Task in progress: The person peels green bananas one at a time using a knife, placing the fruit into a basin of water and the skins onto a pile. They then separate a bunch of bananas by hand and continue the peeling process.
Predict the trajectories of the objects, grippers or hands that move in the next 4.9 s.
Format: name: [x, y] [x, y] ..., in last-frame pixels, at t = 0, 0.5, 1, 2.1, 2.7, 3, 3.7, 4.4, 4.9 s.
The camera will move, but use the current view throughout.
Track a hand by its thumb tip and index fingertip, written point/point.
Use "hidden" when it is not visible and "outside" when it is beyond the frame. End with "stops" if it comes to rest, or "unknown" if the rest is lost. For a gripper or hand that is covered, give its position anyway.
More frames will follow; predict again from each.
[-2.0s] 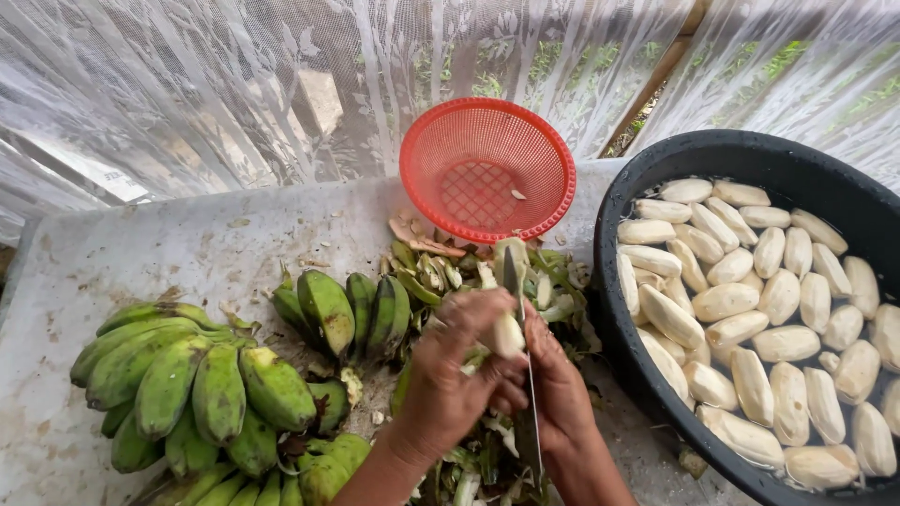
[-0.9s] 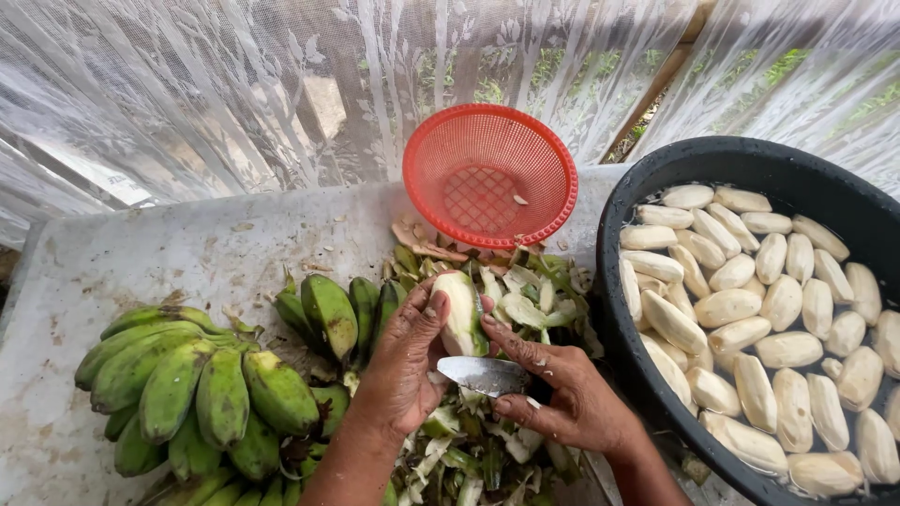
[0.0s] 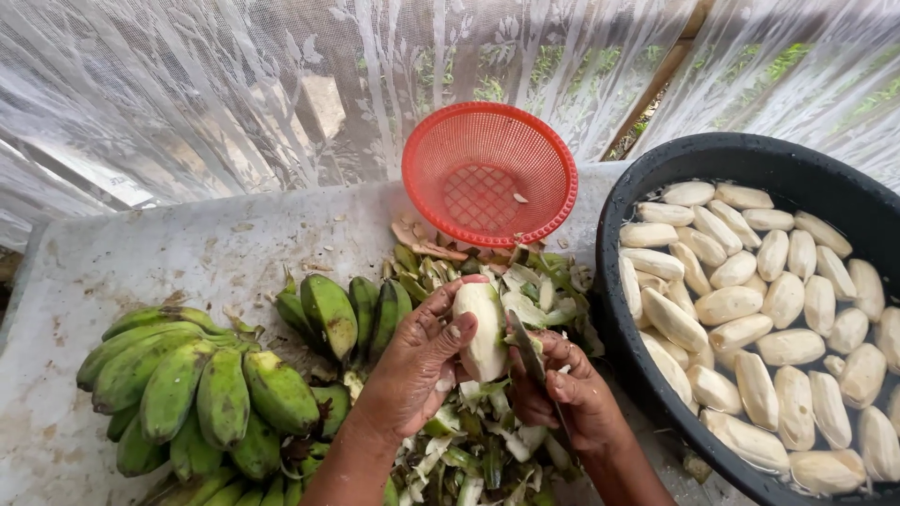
partly peeled banana: [480, 330] [479, 321] [489, 342] [463, 320] [465, 325] [470, 326] [470, 317] [470, 334] [481, 347]
kitchen knife: [534, 363] [505, 370] [544, 359] [548, 367] [479, 384] [491, 368] [489, 356] [484, 392] [509, 351]
left hand: [465, 313]/[482, 282] [464, 315]/[484, 284] [474, 326]/[498, 291] [440, 301]/[465, 280] [449, 310]/[469, 286] [456, 310]/[474, 288] [458, 314]/[468, 281] [452, 310]/[484, 296] [467, 324]/[490, 303]
right hand: [553, 380]/[511, 343] [512, 401]/[509, 320] [561, 370]/[518, 317] [569, 364]/[495, 327] [488, 415]/[482, 337] [505, 392]/[493, 344] [503, 385]/[496, 330] [493, 421]/[491, 321] [529, 376]/[513, 323]

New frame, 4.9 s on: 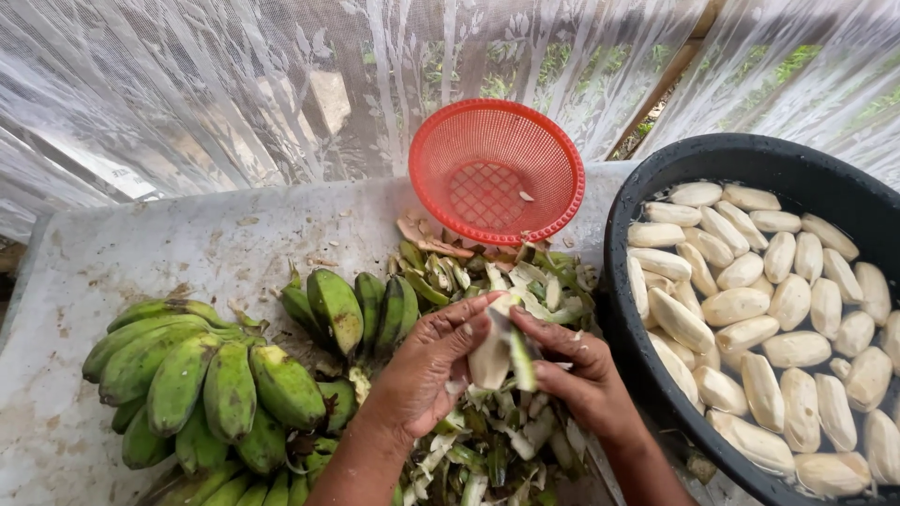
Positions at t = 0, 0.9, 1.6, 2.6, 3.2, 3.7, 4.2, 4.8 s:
partly peeled banana: [491, 344] [493, 332] [502, 331] [494, 349] [480, 319] [484, 317] [490, 315] [495, 319]
kitchen knife: [519, 349] [519, 344] [550, 354] [534, 321] [488, 367] [491, 365] [503, 360] [520, 346]
left hand: [477, 321]/[500, 300] [480, 324]/[493, 285] [496, 334]/[499, 287] [475, 325]/[507, 305] [459, 307]/[486, 281] [457, 312]/[484, 284] [470, 314]/[490, 282] [483, 327]/[499, 289]
right hand: [539, 374]/[523, 321] [531, 372]/[527, 293] [568, 340]/[535, 350] [536, 351]/[533, 292] [491, 397]/[506, 309] [499, 387]/[504, 313] [509, 387]/[530, 294] [533, 372]/[531, 307]

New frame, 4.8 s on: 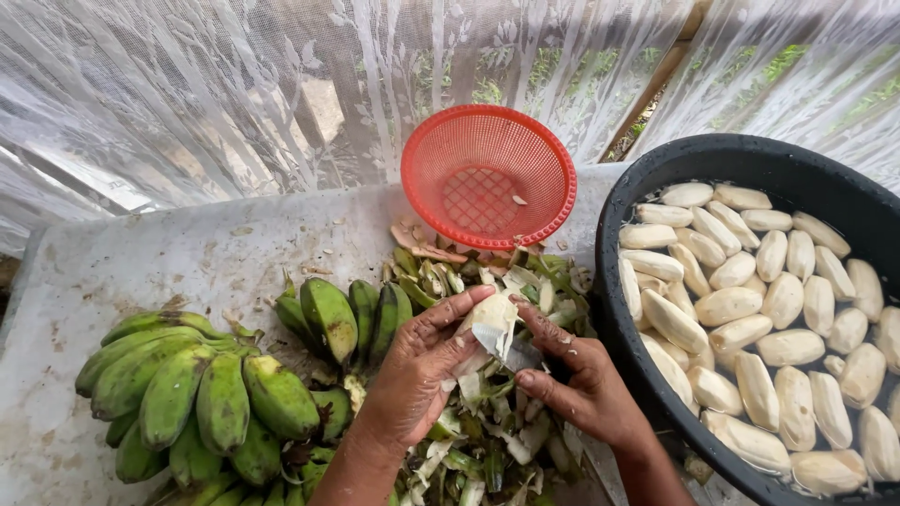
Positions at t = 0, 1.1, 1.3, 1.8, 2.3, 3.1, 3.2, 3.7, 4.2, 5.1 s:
partly peeled banana: [485, 323] [455, 329] [457, 327] [455, 334] [451, 329] [451, 328] [446, 330] [444, 328] [451, 324] [446, 329]
kitchen knife: [512, 350] [494, 339] [458, 386] [506, 333] [502, 327] [465, 393] [485, 362] [472, 368] [462, 383] [490, 331]
left hand: [474, 332]/[488, 293] [439, 300]/[462, 283] [442, 303]/[468, 282] [440, 302]/[465, 288] [435, 299]/[459, 286] [439, 300]/[460, 285] [430, 295]/[458, 283] [430, 296]/[459, 283] [436, 300]/[458, 282] [428, 300]/[462, 288]
right hand: [525, 375]/[521, 311] [511, 361]/[508, 369] [479, 402]/[480, 398] [515, 351]/[514, 364] [513, 356]/[506, 359] [483, 405]/[486, 396] [504, 380]/[499, 381] [483, 387]/[490, 382] [483, 385]/[481, 384] [499, 355]/[495, 364]

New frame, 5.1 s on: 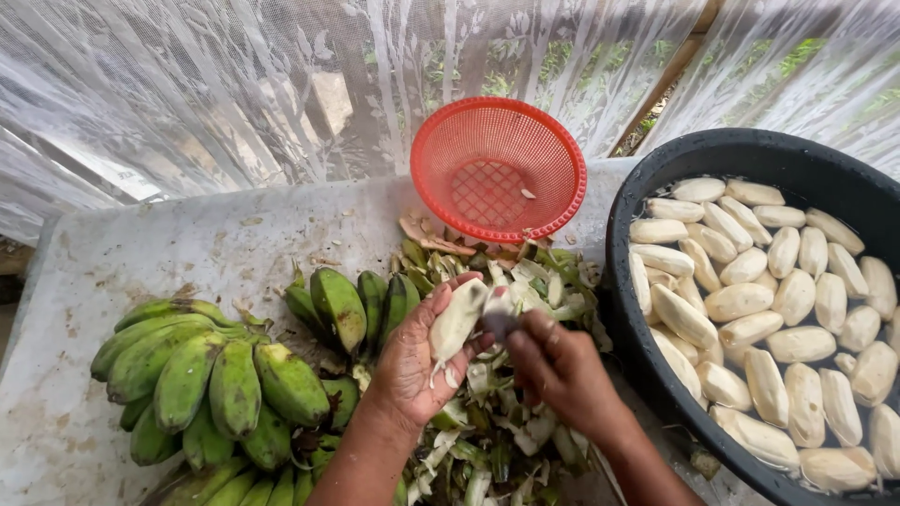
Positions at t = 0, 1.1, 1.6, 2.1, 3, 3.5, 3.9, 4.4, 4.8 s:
kitchen knife: [501, 322] [480, 341] [510, 317] [479, 367] [493, 345] [494, 334] [491, 344] [514, 315] [480, 374]
left hand: [440, 290]/[474, 279] [442, 292]/[465, 276] [465, 300]/[479, 286] [439, 287]/[469, 270] [449, 293]/[477, 276] [439, 292]/[471, 279] [440, 292]/[465, 277] [449, 296]/[478, 282] [446, 297]/[480, 280]
right hand: [509, 345]/[505, 355] [496, 357]/[500, 365] [520, 331]/[515, 340] [499, 375]/[501, 379] [504, 364]/[513, 374] [506, 353]/[505, 359] [503, 368]/[505, 379] [524, 332]/[523, 348] [498, 382]/[497, 387]

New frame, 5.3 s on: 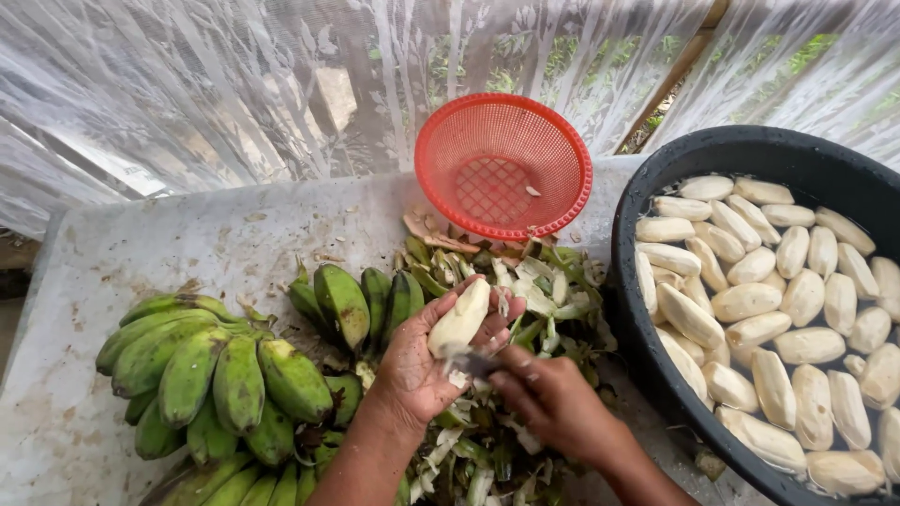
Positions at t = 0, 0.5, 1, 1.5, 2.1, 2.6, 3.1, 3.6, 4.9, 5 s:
partly peeled banana: [458, 318] [462, 321] [463, 325] [471, 317] [466, 305] [477, 320] [475, 315] [485, 318] stops
kitchen knife: [480, 364] [489, 367] [474, 391] [503, 372] [534, 319] [545, 322] [497, 333] [568, 304] [499, 362] [500, 361]
left hand: [446, 296]/[479, 279] [451, 295]/[472, 275] [452, 287]/[477, 268] [449, 291]/[479, 260] [463, 292]/[479, 271] [464, 296]/[485, 277] [467, 318]/[482, 265] [491, 324]/[493, 280] [460, 293]/[484, 293] [460, 294]/[486, 293]
right hand: [496, 372]/[497, 374] [502, 376]/[501, 380] [493, 395]/[495, 391] [516, 380]/[516, 380] [538, 332]/[535, 341] [549, 332]/[545, 346] [519, 364]/[507, 304] [573, 329]/[567, 306] [492, 385]/[516, 317] [494, 382]/[515, 318]

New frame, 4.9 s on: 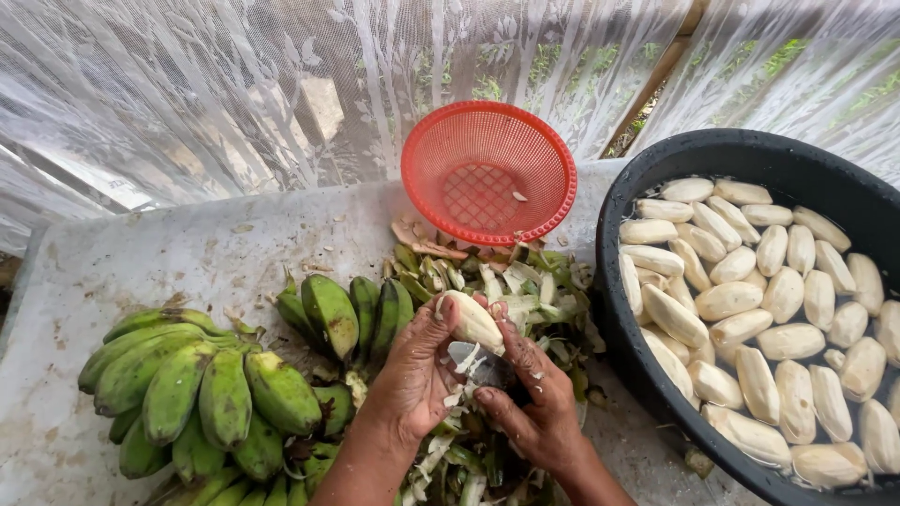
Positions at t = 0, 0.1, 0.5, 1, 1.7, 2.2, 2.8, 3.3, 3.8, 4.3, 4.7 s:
partly peeled banana: [474, 322] [474, 323] [464, 315] [487, 326] [454, 324] [462, 327] [470, 346] [473, 358] [492, 340] [483, 370] [592, 354]
kitchen knife: [485, 367] [486, 366] [543, 355] [550, 351] [499, 400] [470, 382] [502, 328] [510, 318] [532, 353] [506, 355] [609, 392]
left hand: [444, 299]/[470, 298] [444, 300]/[471, 298] [438, 295]/[454, 273] [479, 315]/[488, 285] [428, 285]/[469, 271] [445, 294]/[483, 283] [465, 312]/[494, 287] [473, 320]/[502, 304] [499, 332]/[503, 307] [472, 305]/[465, 299] [447, 297]/[451, 290]
right hand: [479, 391]/[501, 322] [481, 388]/[501, 323] [567, 347]/[518, 306] [519, 365]/[520, 327] [496, 424]/[496, 350] [477, 411]/[470, 346] [508, 359]/[502, 306] [520, 350]/[516, 294] [495, 387]/[509, 336] [481, 379]/[496, 339] [627, 352]/[593, 317]

